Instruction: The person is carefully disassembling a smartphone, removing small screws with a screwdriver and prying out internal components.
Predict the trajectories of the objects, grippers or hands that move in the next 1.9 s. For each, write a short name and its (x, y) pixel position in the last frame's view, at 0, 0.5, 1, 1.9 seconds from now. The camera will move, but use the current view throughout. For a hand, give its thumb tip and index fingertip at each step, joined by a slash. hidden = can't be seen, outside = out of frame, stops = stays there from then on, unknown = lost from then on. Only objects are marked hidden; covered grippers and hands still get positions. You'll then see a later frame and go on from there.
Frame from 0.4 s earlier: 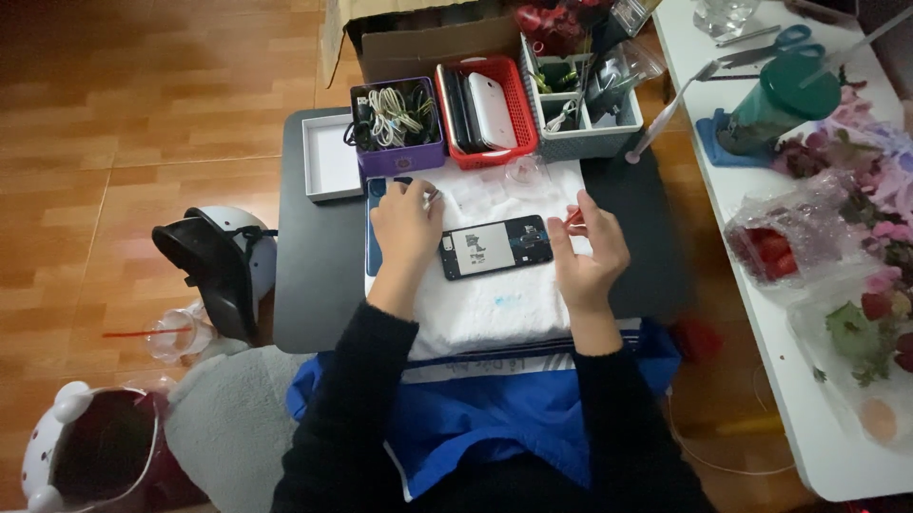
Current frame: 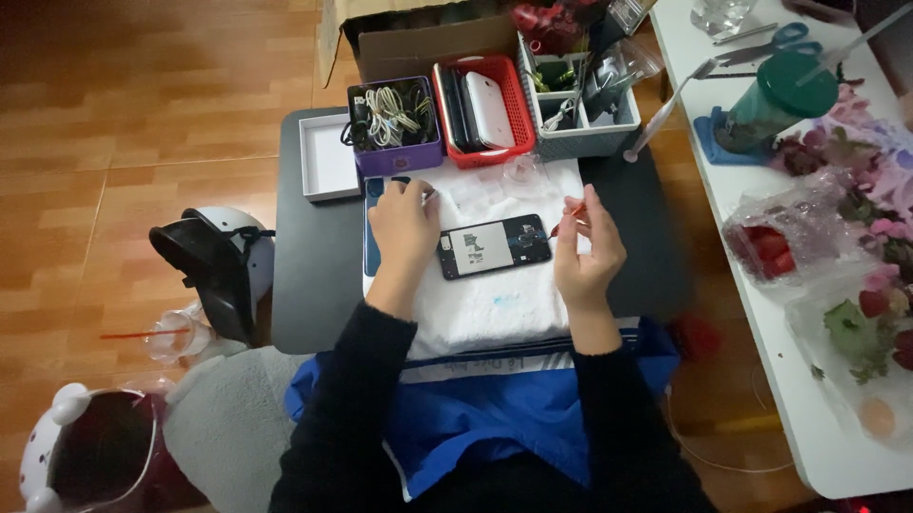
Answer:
red precision screwdriver: (569, 218) (573, 215) (600, 218) (573, 220)
small silver metal piece: (428, 195) (426, 178) (534, 237) (539, 215)
left hand: (431, 201)/(427, 193) (419, 187)/(423, 178) (526, 239)/(531, 231) (539, 220)/(541, 207)
right hand: (567, 213)/(588, 188) (561, 213)/(588, 187) (613, 214)/(638, 189) (552, 216)/(554, 210)

